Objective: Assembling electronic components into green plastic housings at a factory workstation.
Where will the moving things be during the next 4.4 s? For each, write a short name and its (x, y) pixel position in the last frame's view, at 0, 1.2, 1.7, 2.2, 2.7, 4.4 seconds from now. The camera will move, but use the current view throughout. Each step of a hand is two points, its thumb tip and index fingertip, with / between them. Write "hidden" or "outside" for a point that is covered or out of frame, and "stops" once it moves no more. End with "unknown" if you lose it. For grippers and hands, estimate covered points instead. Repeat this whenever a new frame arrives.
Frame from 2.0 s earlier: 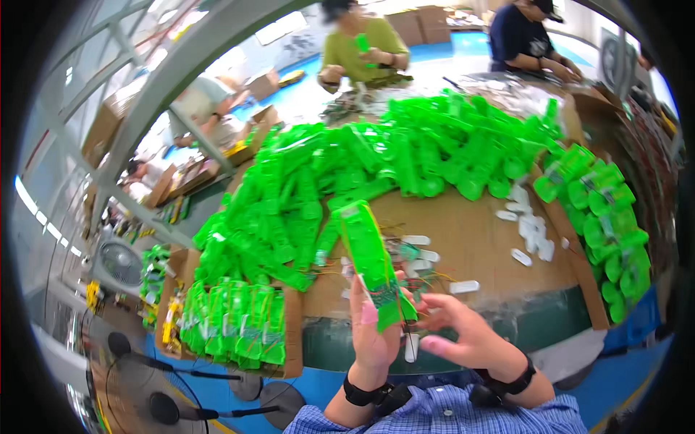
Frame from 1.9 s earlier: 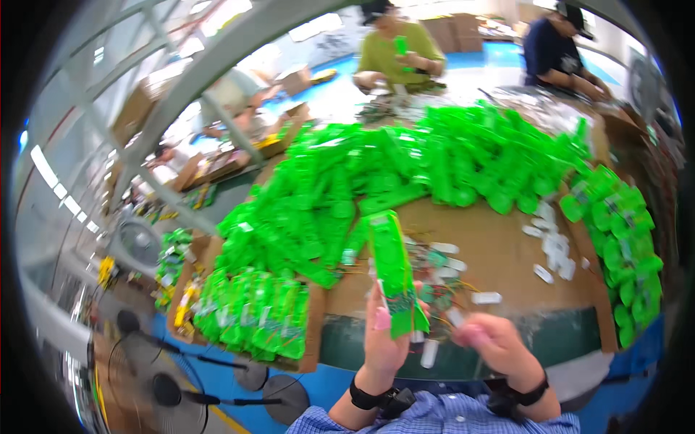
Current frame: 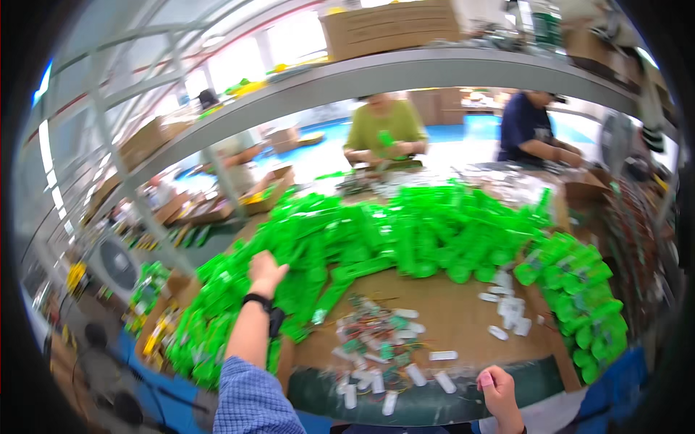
green plastic housing: hidden (374, 320) (393, 361) (387, 365) (331, 368) (336, 366)
white oval plastic piece: hidden (449, 354) (416, 382) (397, 385) (336, 381) (363, 384)
circuit board with wired component: hidden hidden hidden hidden (396, 324) (393, 360)
left hand: (282, 269)/(264, 261) (377, 341)/(394, 300) (403, 389)/(410, 342) (374, 361)/(402, 354) (347, 385)/(344, 362) (388, 368)/(354, 346)
right hand: (484, 373)/(482, 382) (467, 356)/(460, 341) (424, 383)/(422, 368) (400, 385)/(400, 373) (397, 329)/(404, 322) (406, 358)/(403, 353)

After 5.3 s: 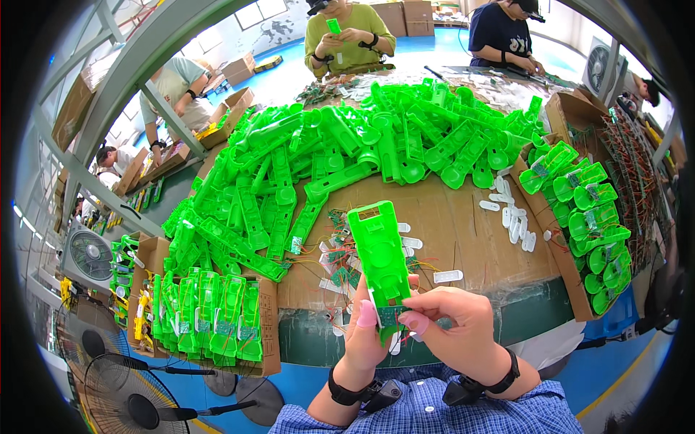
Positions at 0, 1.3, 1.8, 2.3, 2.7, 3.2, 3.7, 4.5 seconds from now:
green plastic housing: (382, 266) (424, 261) (436, 271) (430, 266) (410, 259) (402, 260) (405, 262) (427, 256)
white oval plastic piece: (371, 302) (401, 289) (404, 289) (400, 292) (386, 295) (385, 301) (391, 305) (403, 302)
circuit board with wired component: (391, 316) (413, 303) (412, 306) (410, 304) (408, 309) (406, 310) (412, 311) (419, 308)
left hand: (364, 304)/(383, 259) (401, 318)/(385, 281) (395, 313)/(391, 305) (403, 313)/(401, 291) (398, 308)/(397, 272) (409, 309)/(393, 276) (417, 312)/(396, 276) (417, 316)/(402, 275)
right hand: (406, 321)/(408, 304) (424, 300)/(427, 267) (429, 315)/(412, 285) (428, 308)/(411, 288) (424, 309)/(407, 293) (420, 306)/(409, 293) (428, 304)/(416, 291) (427, 309)/(421, 278)

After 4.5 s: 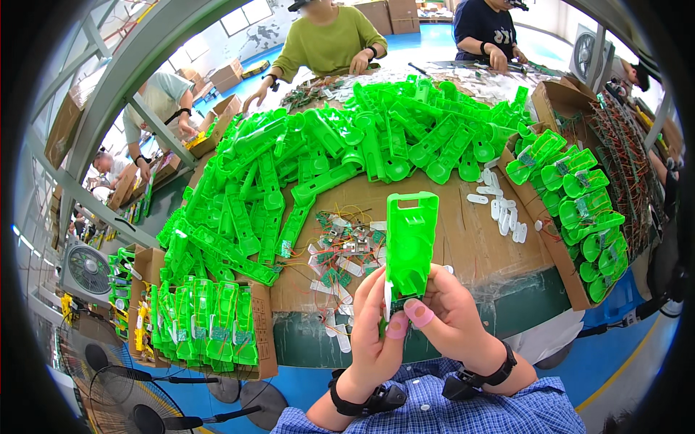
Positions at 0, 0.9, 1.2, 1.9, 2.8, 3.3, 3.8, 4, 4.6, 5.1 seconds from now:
green plastic housing: (409, 253) (409, 265) (429, 319) (431, 290) (332, 263) (302, 277) (342, 277) (348, 279) (373, 284) (381, 286)
white oval plastic piece: (388, 299) (384, 311) (386, 313) (391, 320) (324, 294) (293, 296) (337, 300) (344, 308) (370, 329) (378, 333)
circuit board with wired component: (404, 305) (400, 315) hidden hidden (350, 299) (315, 294) (360, 304) (365, 312) (388, 336) (393, 336)
left hand: (402, 314)/(386, 273) (398, 319)/(388, 281) (405, 332)/(395, 297) (404, 324)/(396, 290) (351, 304)/(341, 265) (295, 294)/(314, 268) (345, 308)/(344, 266) (344, 312)/(348, 268) (369, 339)/(377, 278) (378, 342)/(381, 278)
right hand: (411, 306)/(405, 275) (412, 310)/(405, 279) (415, 323)/(407, 296) (406, 327)/(418, 288) (408, 322)/(406, 264) (416, 332)/(413, 310) (441, 341)/(440, 294) (421, 364)/(415, 312) (406, 353)/(400, 327) (398, 355)/(401, 332)

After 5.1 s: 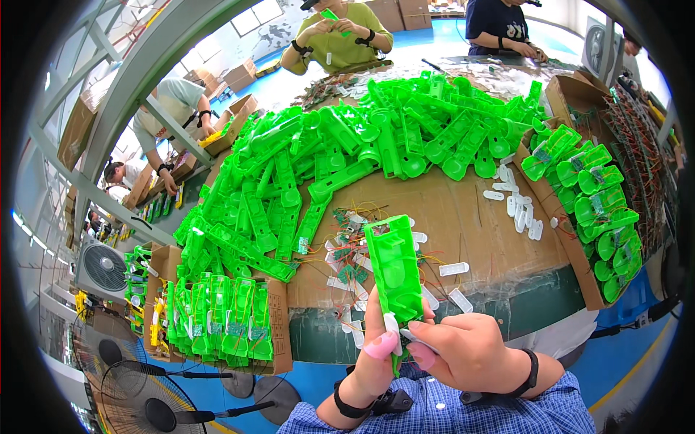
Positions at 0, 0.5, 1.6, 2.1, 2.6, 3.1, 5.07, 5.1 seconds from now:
green plastic housing: (396, 282) (393, 289) (380, 303) (377, 304) (382, 299) (369, 291) (364, 291) (357, 289)
white oval plastic piece: (392, 329) (393, 336) (388, 352) (388, 352) (387, 343) (367, 339) (358, 333) (352, 329)
circuit board with wired component: (407, 332) (408, 339) (405, 357) (405, 359) (406, 350) (393, 344) (383, 336) (376, 331)
left hand: (392, 338)/(396, 274) (396, 342)/(389, 284) (390, 357)/(387, 300) (394, 358)/(386, 308) (377, 351)/(399, 295) (365, 354)/(404, 296) (354, 343)/(381, 293) (344, 340)/(381, 295)
right hand: (411, 351)/(415, 329) (418, 357)/(411, 336) (413, 368)/(408, 346) (419, 368)/(408, 349) (420, 361)/(420, 341) (444, 367)/(451, 325) (441, 347)/(436, 311) (451, 342)/(446, 300)

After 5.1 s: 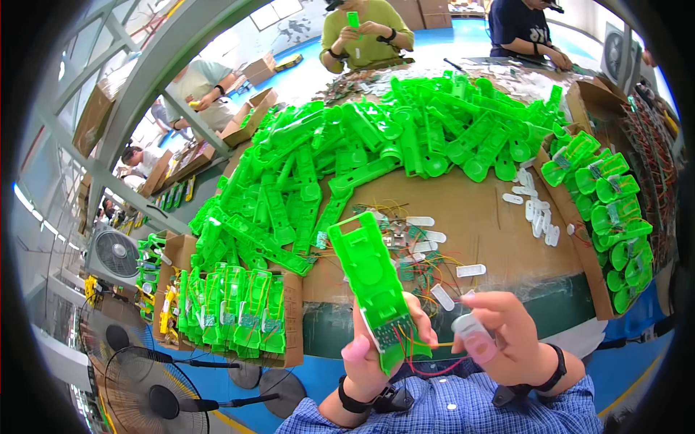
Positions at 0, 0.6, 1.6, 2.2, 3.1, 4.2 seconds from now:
green plastic housing: (376, 288) (341, 270) (422, 284) (445, 306) (452, 291) (195, 304)
white oval plastic piece: (368, 328) (337, 286) (405, 323) (418, 328) (440, 307) hidden
circuit board with wired component: (393, 331) (357, 284) (424, 329) (429, 342) hidden hidden
left hand: (360, 339)/(399, 294) (338, 292)/(342, 256) (411, 336)/(434, 287) (410, 317)/(457, 319) (443, 311)/(454, 286) (193, 310)/(181, 300)
right hand: (467, 344)/(465, 302) (449, 369)/(443, 369) (463, 316)/(456, 272) (467, 247)/(473, 237) (466, 240)/(466, 242) (516, 280)/(508, 292)

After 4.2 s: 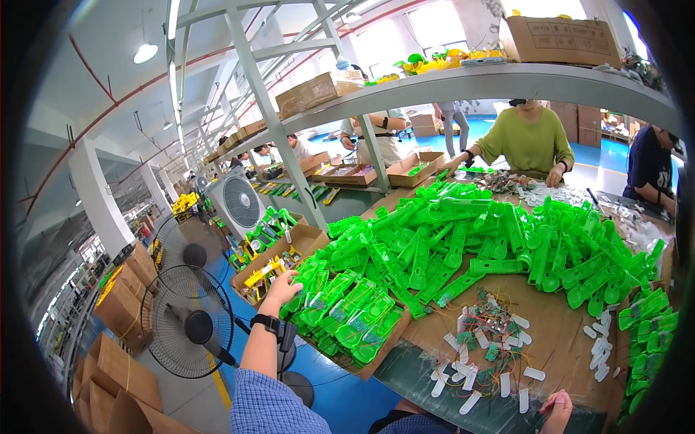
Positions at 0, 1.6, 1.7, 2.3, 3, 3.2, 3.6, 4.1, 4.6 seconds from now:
green plastic housing: hidden hidden hidden hidden hidden hidden (504, 224) (510, 224) (537, 353)
white oval plastic piece: hidden hidden hidden hidden hidden hidden (588, 367) (588, 352) (566, 336)
left hand: (300, 287)/(294, 274) (338, 299)/(328, 274) (341, 299)/(333, 275) (400, 275)/(394, 279) (510, 235)/(492, 241) (507, 236)/(492, 242) (513, 238)/(496, 239) (515, 234)/(505, 225) (526, 352)/(547, 333)
right hand: (561, 394)/(550, 401) (563, 399)/(550, 411) (563, 399)/(551, 411) (568, 398)/(551, 409) (584, 406)/(589, 404) (591, 370)/(596, 361) (591, 373)/(591, 365) (584, 363)/(590, 354) (559, 356)/(562, 346)

